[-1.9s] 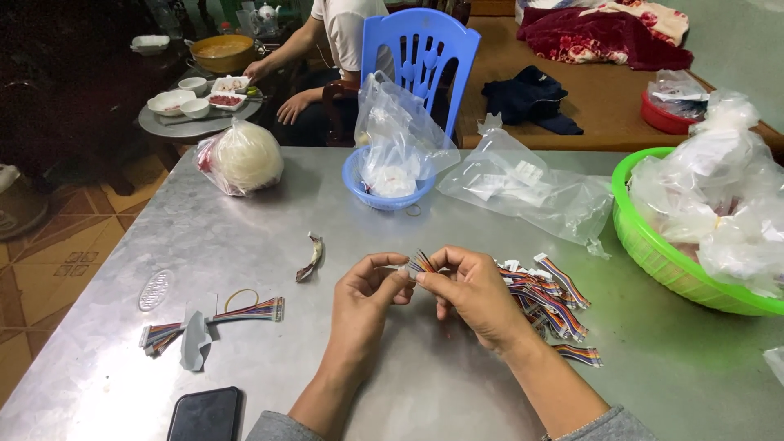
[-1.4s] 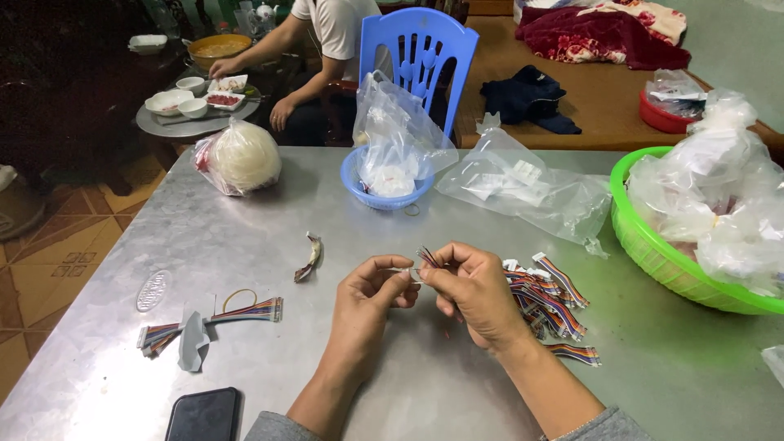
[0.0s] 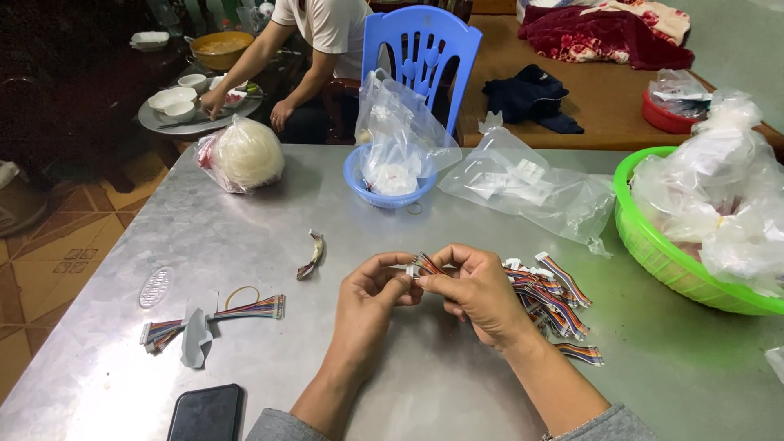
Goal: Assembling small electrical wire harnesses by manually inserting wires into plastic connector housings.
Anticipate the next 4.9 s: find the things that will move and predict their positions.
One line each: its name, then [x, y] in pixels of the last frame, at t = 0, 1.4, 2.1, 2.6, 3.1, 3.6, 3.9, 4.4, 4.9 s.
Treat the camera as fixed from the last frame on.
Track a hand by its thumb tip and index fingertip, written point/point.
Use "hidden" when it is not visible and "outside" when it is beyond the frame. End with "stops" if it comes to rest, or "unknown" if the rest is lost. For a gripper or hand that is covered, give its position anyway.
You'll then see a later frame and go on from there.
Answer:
right hand: [418, 280]/[427, 278] [422, 274]/[426, 277] [425, 269]/[430, 277] [429, 273]/[435, 274] [429, 276]/[443, 278] [420, 276]/[433, 281] [424, 270]/[436, 277] [417, 274]/[432, 277] [432, 272]/[440, 278]

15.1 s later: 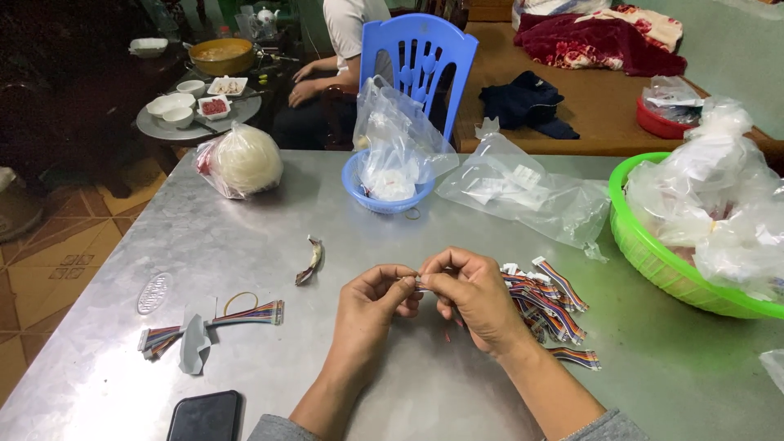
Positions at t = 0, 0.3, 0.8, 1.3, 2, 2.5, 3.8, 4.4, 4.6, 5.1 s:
pile of multicolored wire harnesses: [541, 305] [541, 305] [541, 305] [541, 305] [541, 305] [541, 305] [432, 298] [438, 307] [436, 310] [425, 306]
multicolored wire harness with white connector: [573, 356] [573, 356] [573, 356] [573, 356] [573, 356] [573, 356] [573, 356] [533, 355] [494, 324] hidden
left hand: [415, 279]/[417, 279] [406, 284]/[418, 270] [406, 284]/[416, 268] [405, 283]/[415, 268] [407, 282]/[418, 269] [410, 286]/[422, 274] [415, 292]/[415, 278] [384, 272]/[393, 269] [381, 280]/[389, 268] [418, 298]/[413, 275]
right hand: [424, 278]/[427, 283] [432, 282]/[435, 289] [430, 279]/[435, 287] [431, 286]/[433, 291] [427, 278]/[431, 287] [427, 285]/[432, 294] [434, 304]/[429, 273] [548, 359]/[549, 358] [501, 332]/[511, 336] [425, 310]/[424, 272]

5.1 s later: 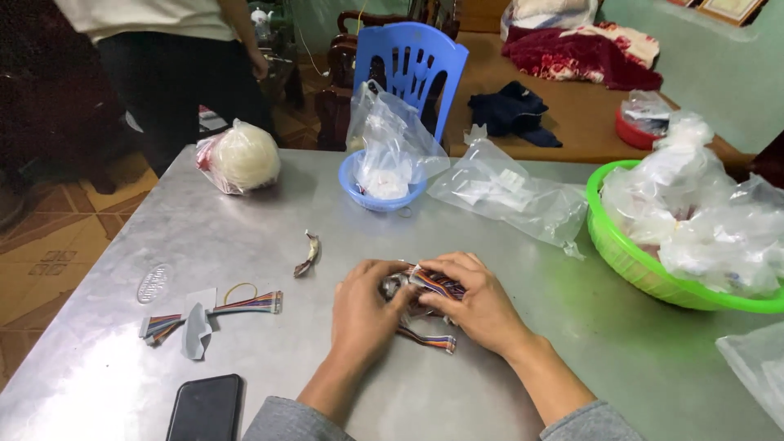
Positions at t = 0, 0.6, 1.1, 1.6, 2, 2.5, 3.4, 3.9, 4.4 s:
pile of multicolored wire harnesses: [420, 296] [426, 300] [425, 308] [421, 314] [423, 313] [421, 287] [424, 291] [426, 293] [414, 282]
left hand: [414, 289]/[409, 268] [398, 294]/[405, 250] [403, 281]/[401, 262] [382, 274]/[393, 260] [367, 281]/[384, 246] [400, 295]/[401, 253] [395, 263]/[396, 259] [383, 276]/[382, 262] [378, 278]/[376, 264]
right hand: [420, 300]/[420, 265] [446, 273]/[435, 251] [438, 279]/[436, 249] [435, 289]/[427, 274] [415, 358]/[429, 250] [434, 290]/[426, 265] [437, 279]/[422, 262] [414, 337]/[431, 246] [434, 297]/[429, 258]

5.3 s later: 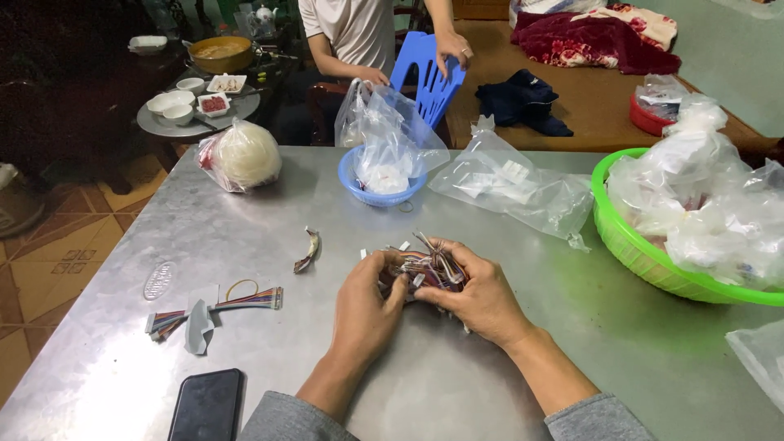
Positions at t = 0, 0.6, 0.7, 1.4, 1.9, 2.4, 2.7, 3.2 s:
pile of multicolored wire harnesses: [420, 271] [414, 274] [413, 276] [408, 283] [413, 268] stops
left hand: [405, 281]/[403, 264] [381, 260]/[387, 253] [383, 258]/[386, 249] [375, 275]/[378, 287] [394, 314]/[394, 290] [400, 301]/[409, 294] [384, 277]/[392, 269] [367, 280]/[375, 250]
right hand: [415, 294]/[427, 243] [429, 277]/[427, 252] [423, 280]/[425, 252] [418, 316]/[399, 263] [420, 290]/[407, 258] [416, 289]/[399, 269] [428, 280]/[406, 266] [427, 283]/[427, 223]

